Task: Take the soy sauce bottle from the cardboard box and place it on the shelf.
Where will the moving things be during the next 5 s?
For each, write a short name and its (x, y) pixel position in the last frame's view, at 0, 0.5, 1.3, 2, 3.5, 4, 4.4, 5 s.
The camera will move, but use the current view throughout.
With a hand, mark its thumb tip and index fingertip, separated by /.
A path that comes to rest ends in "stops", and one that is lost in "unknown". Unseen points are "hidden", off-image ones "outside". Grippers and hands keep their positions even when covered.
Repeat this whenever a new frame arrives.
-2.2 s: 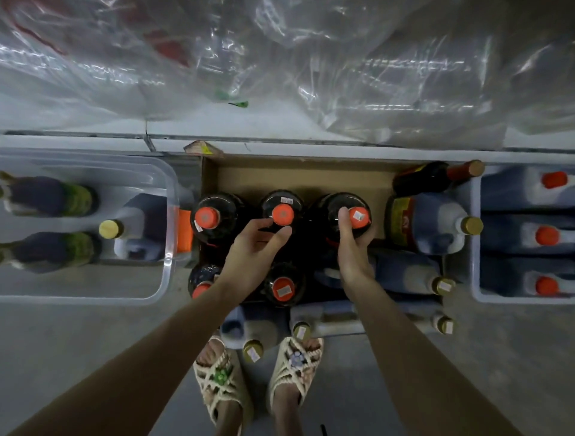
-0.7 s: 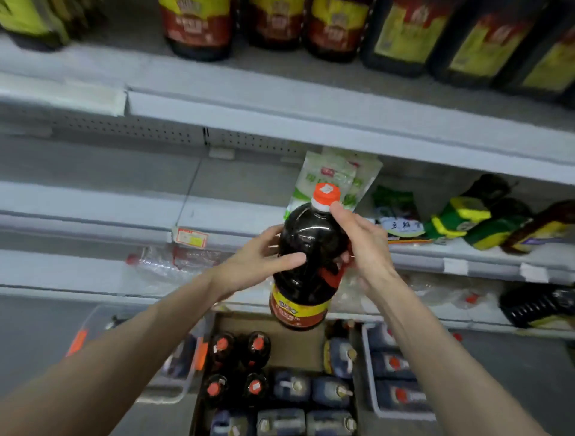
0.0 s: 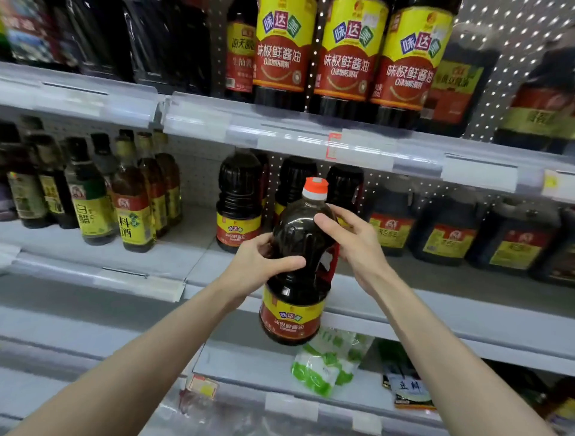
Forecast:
large soy sauce bottle with red cap and handle: (301, 265) (286, 227) (286, 230) (291, 216) (294, 204) stops
left hand: (305, 264)/(297, 240) (293, 229)/(286, 211) (277, 249)/(266, 223) (282, 231)/(271, 216) (282, 237)/(268, 224) (283, 243)/(272, 231) stops
right hand: (315, 215)/(316, 203) (303, 194)/(307, 179) (297, 249)/(311, 230) (300, 233)/(313, 222) (303, 231)/(314, 226) (300, 239)/(305, 231) stops

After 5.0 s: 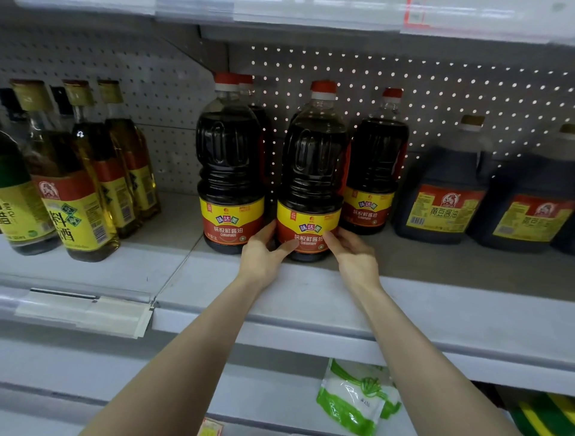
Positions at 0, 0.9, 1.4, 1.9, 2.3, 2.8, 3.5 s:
left hand: (297, 238)/(279, 217) (370, 364)/(353, 330) outside outside outside outside outside
right hand: (325, 231)/(328, 224) (431, 340)/(425, 332) outside outside outside outside outside

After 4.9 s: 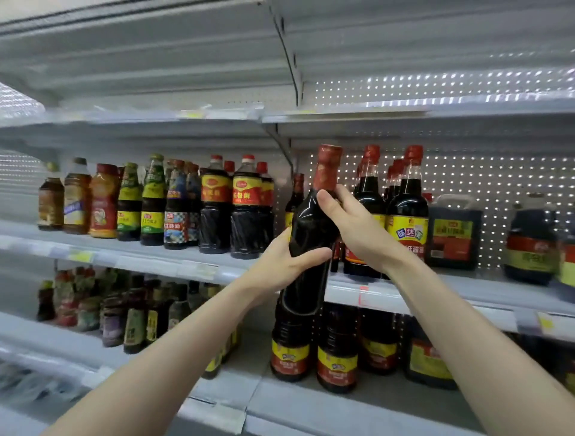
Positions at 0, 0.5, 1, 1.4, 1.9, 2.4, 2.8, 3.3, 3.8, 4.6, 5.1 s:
slim glass soy sauce bottle: (313, 236) (277, 202) (280, 214) (281, 219) stops
left hand: (329, 247)/(324, 226) (272, 220)/(276, 204) (274, 228)/(278, 219) (275, 231)/(275, 224) (267, 209)/(275, 209) (258, 212)/(267, 213) (262, 206)/(278, 216) (259, 214)/(271, 218) (258, 209)/(269, 216) (257, 214)/(265, 216) (259, 214)/(269, 218)
right hand: (317, 189)/(306, 187) (268, 165)/(272, 167) (271, 179)/(277, 182) (276, 184)/(282, 189) (277, 212)/(292, 208) (280, 215)/(297, 211) (277, 215)/(290, 213) (281, 213)/(295, 212) (281, 216)/(280, 214) (284, 214)/(290, 213) (288, 215)/(289, 214)

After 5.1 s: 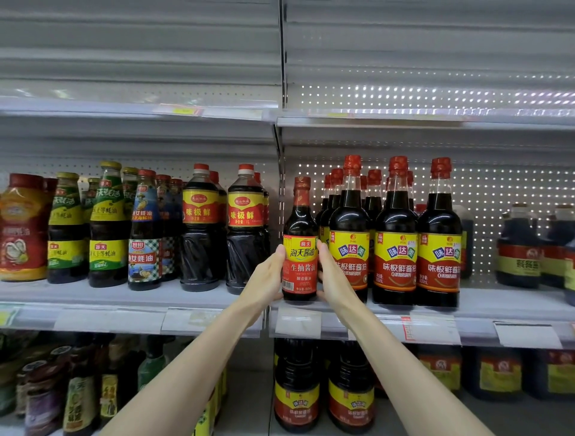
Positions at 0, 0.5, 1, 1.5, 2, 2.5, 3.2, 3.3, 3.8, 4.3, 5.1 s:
left hand: (285, 243)/(296, 246) (290, 243)/(304, 244) (290, 242)/(305, 245) (285, 243)/(292, 242) (369, 277)/(365, 268) outside outside outside outside outside outside
right hand: (319, 241)/(310, 237) (321, 242)/(312, 241) (320, 242)/(313, 240) (323, 244)/(319, 238) (411, 279)/(397, 271) outside outside outside outside outside outside

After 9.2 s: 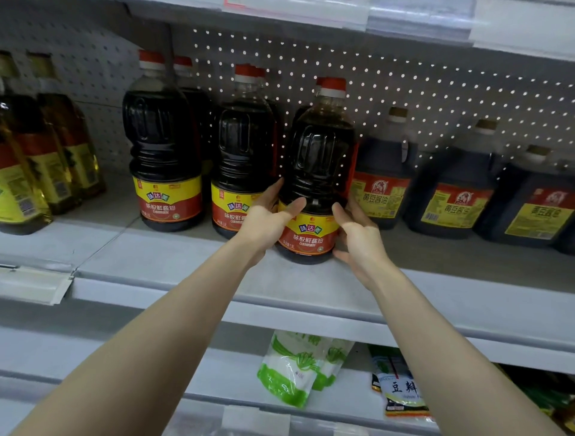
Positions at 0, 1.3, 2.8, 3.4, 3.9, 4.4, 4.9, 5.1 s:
left hand: (303, 198)/(284, 175) (305, 187)/(285, 169) (300, 246)/(284, 221) outside/(222, 435) outside outside outside outside
right hand: (332, 205)/(343, 191) (332, 194)/(343, 185) (331, 242)/(336, 229) outside/(266, 435) outside outside outside outside

